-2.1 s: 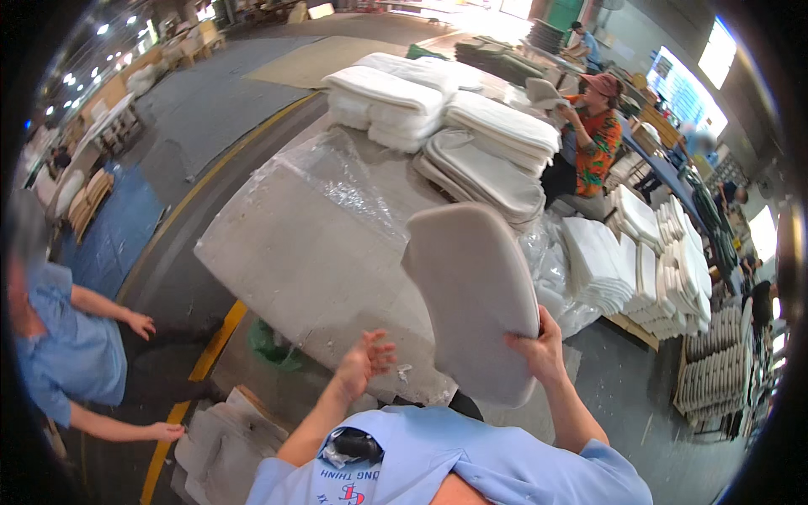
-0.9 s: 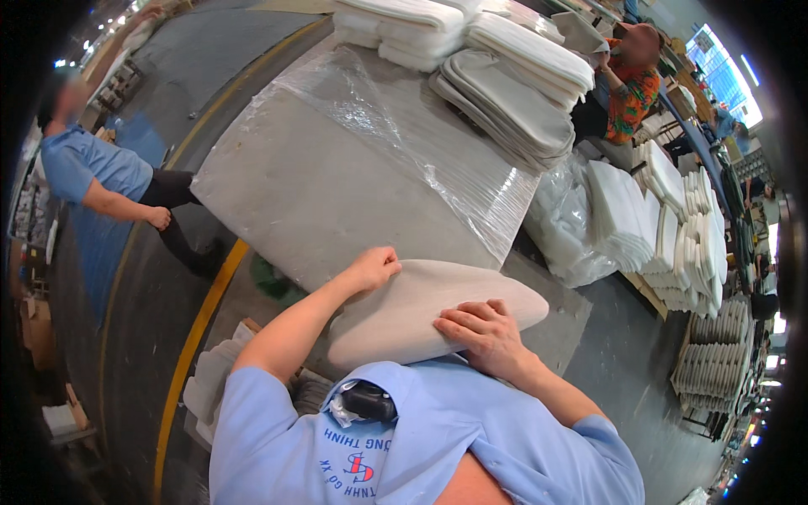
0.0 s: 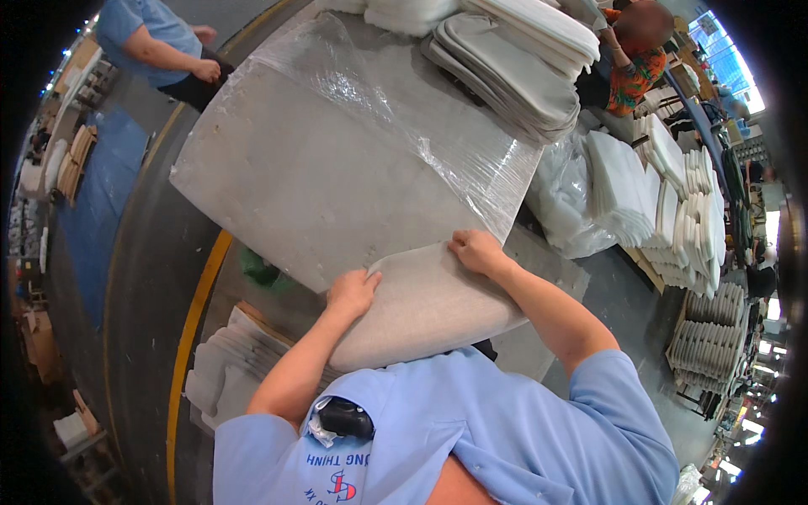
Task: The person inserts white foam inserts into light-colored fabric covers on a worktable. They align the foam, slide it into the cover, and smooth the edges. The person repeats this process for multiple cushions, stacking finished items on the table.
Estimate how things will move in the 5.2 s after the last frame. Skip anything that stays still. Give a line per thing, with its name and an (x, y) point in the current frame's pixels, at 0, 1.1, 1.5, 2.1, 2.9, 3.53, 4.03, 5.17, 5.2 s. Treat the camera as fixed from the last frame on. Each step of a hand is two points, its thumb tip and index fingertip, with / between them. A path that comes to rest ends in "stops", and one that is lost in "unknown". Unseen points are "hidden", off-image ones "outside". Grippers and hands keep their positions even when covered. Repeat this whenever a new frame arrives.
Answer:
left hand: (379, 275)/(367, 281) (375, 268)/(362, 276) (371, 268)/(358, 280) (365, 271)/(353, 284) (365, 269)/(355, 281) (365, 267)/(355, 279) (367, 266)/(355, 278) (411, 254)/(394, 256) (412, 252)/(396, 256)
right hand: (449, 243)/(454, 244) (438, 247)/(443, 248) (438, 246)/(441, 246) (436, 247)/(441, 251) (436, 246)/(442, 251) (436, 246)/(440, 248) (434, 248)/(440, 251) (443, 242)/(449, 243) (443, 240)/(449, 242)

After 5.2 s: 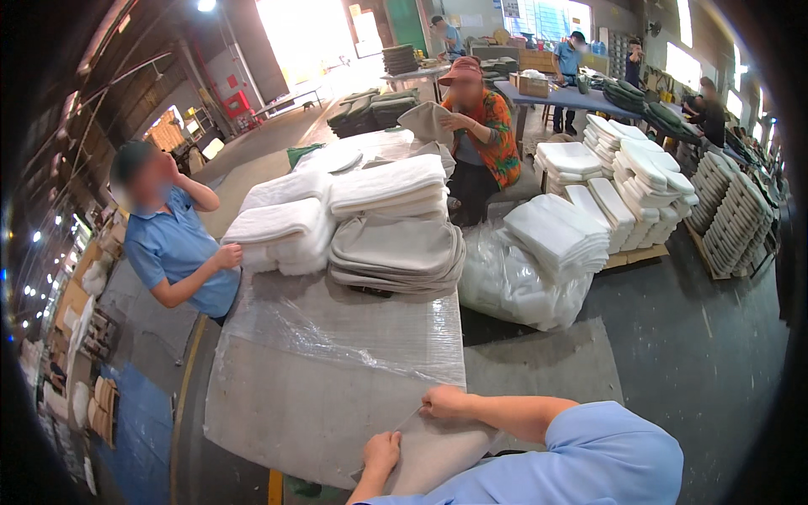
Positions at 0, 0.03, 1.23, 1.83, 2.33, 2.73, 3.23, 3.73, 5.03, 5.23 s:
beige fabric-covered cushion: (432, 452) (431, 451) (428, 464) (426, 460) (434, 465) (438, 463) (421, 453) (419, 457) (395, 450) (334, 405)
left hand: (400, 433)/(393, 440) (400, 432)/(393, 439) (393, 450)/(390, 459) (390, 445)/(388, 454) (411, 441)/(398, 440) (401, 432)/(397, 440) (396, 485)/(387, 470) outside/(380, 494) (307, 471)/(308, 461) (325, 439)/(320, 420)
right hand: (420, 411)/(427, 409) (419, 410)/(427, 408) (419, 432)/(424, 426) (414, 422)/(421, 418) (416, 431)/(422, 423) (410, 424)/(421, 421) (436, 446)/(425, 429) (461, 463)/(439, 442) (407, 458)/(389, 434) (386, 430)/(390, 386)

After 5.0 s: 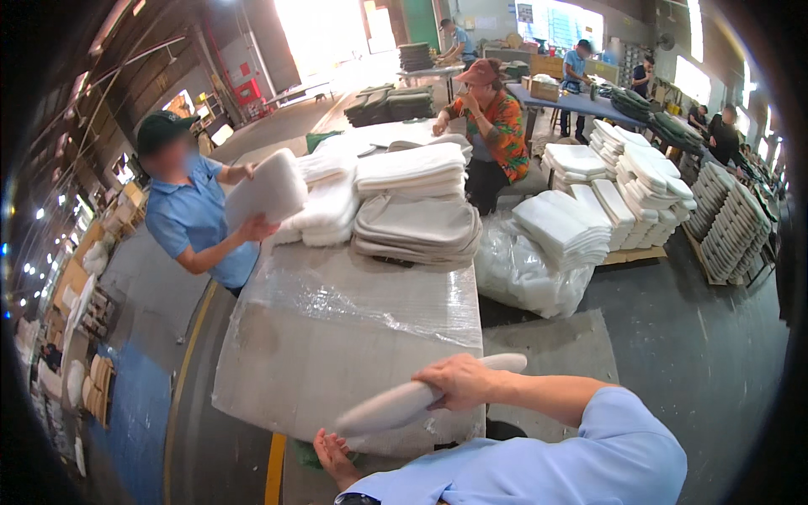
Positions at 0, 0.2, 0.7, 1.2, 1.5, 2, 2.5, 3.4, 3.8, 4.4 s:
beige fabric-covered cushion: (423, 396) (374, 342) (439, 392) (437, 419) (441, 417) (441, 424) (437, 422) (438, 414) (440, 421) (436, 423)
left hand: (326, 430)/(326, 423) (351, 391)/(344, 376) (413, 376)/(414, 382) (419, 405)/(412, 406) (423, 399)/(421, 392) (418, 405)/(414, 402) (402, 402)/(394, 409) (421, 443)/(419, 430) (431, 433)/(424, 417) (409, 441)/(407, 429)
right hand: (433, 405)/(418, 380) (422, 365)/(426, 324) (467, 405)/(466, 393) (469, 385)/(468, 380) (455, 383)/(456, 371) (440, 390)/(437, 384) (450, 375)/(455, 373) (457, 430)/(451, 412) (447, 427)/(442, 411) (476, 403)/(472, 398)

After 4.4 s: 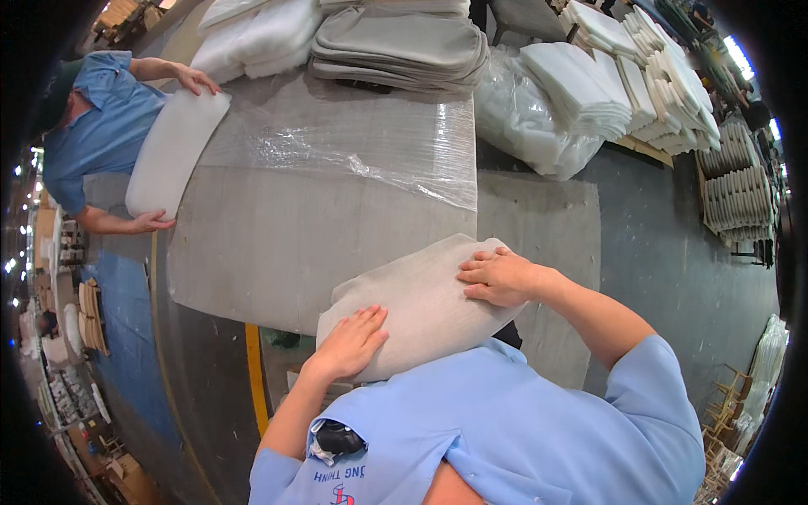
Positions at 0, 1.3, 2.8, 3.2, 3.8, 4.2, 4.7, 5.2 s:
beige fabric-covered cushion: (417, 307) (393, 247) (403, 247) (401, 302) (409, 306) (410, 307) (403, 303) (394, 288)
left hand: (384, 332)/(381, 308) (330, 280)/(302, 282) (320, 262)/(314, 266) (320, 311)/(326, 313) (334, 342)/(326, 328) (333, 324)/(328, 312) (294, 332)/(313, 320) (269, 316)/(298, 299)
right hand: (467, 290)/(461, 276) (392, 261)/(405, 207) (456, 177)/(458, 160) (475, 213)/(469, 230) (463, 244)/(478, 222) (449, 233)/(466, 225) (492, 193)/(458, 217) (487, 182)/(456, 211)

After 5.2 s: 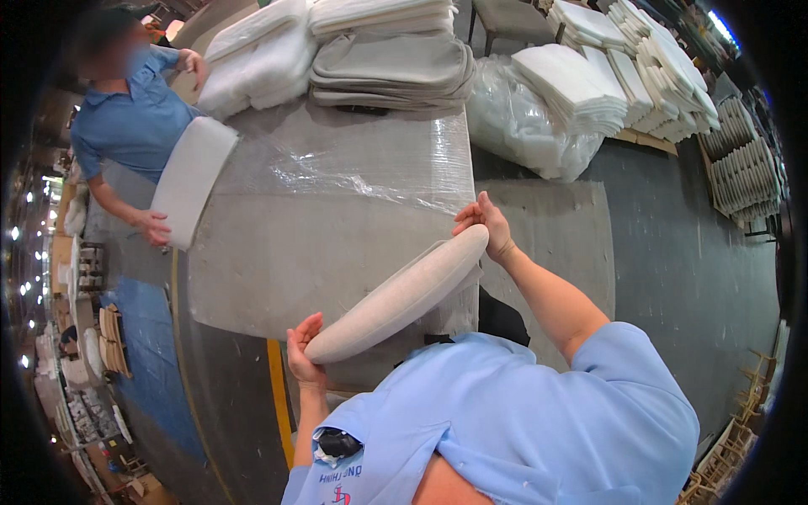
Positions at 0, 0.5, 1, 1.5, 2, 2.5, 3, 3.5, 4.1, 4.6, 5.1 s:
beige fabric-covered cushion: (401, 297) (377, 269) (411, 269) (437, 255) (434, 275) (448, 281) (454, 270) (435, 280) (467, 285) (448, 264) (439, 301)
left hand: (285, 329)/(312, 313) (256, 308)/(286, 297) (363, 353)/(339, 321) (435, 305)/(416, 248) (439, 241)/(441, 229) (444, 242)/(452, 235) (429, 258)/(439, 249) (367, 327)/(375, 317) (399, 327)/(387, 329) (383, 318)/(381, 319) (427, 403)/(426, 397)
right hand: (482, 189)/(456, 220) (464, 165)/(448, 194) (499, 151)/(464, 168) (488, 218)/(479, 228) (491, 231)/(472, 225) (478, 245)/(468, 235) (523, 178)/(499, 175) (470, 192)/(471, 196) (469, 226)/(494, 218) (456, 195)/(468, 199) (415, 224)/(392, 224)

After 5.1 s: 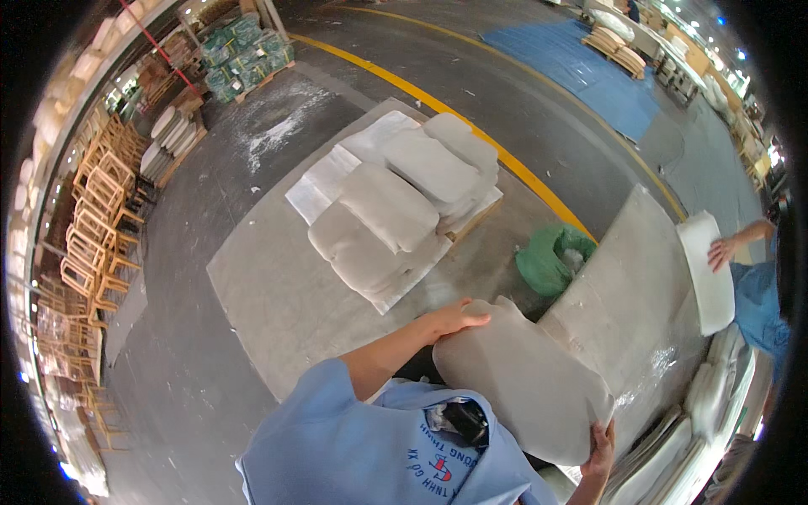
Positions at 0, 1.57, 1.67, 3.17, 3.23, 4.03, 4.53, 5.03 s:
beige fabric-covered cushion: (524, 381) (382, 204) (382, 204) hidden hidden hidden hidden hidden
white foam insert: (722, 423) (722, 423) (722, 423) (722, 423) (722, 423) (722, 423) (674, 502) (686, 500)
left hand: (491, 319)/(469, 305) (354, 267)/(357, 265) (373, 253)/(375, 251) unknown
right hand: (598, 421)/(602, 403) (412, 382)/(414, 390) (402, 393)/(406, 401) outside/(429, 503) outside outside outside outside

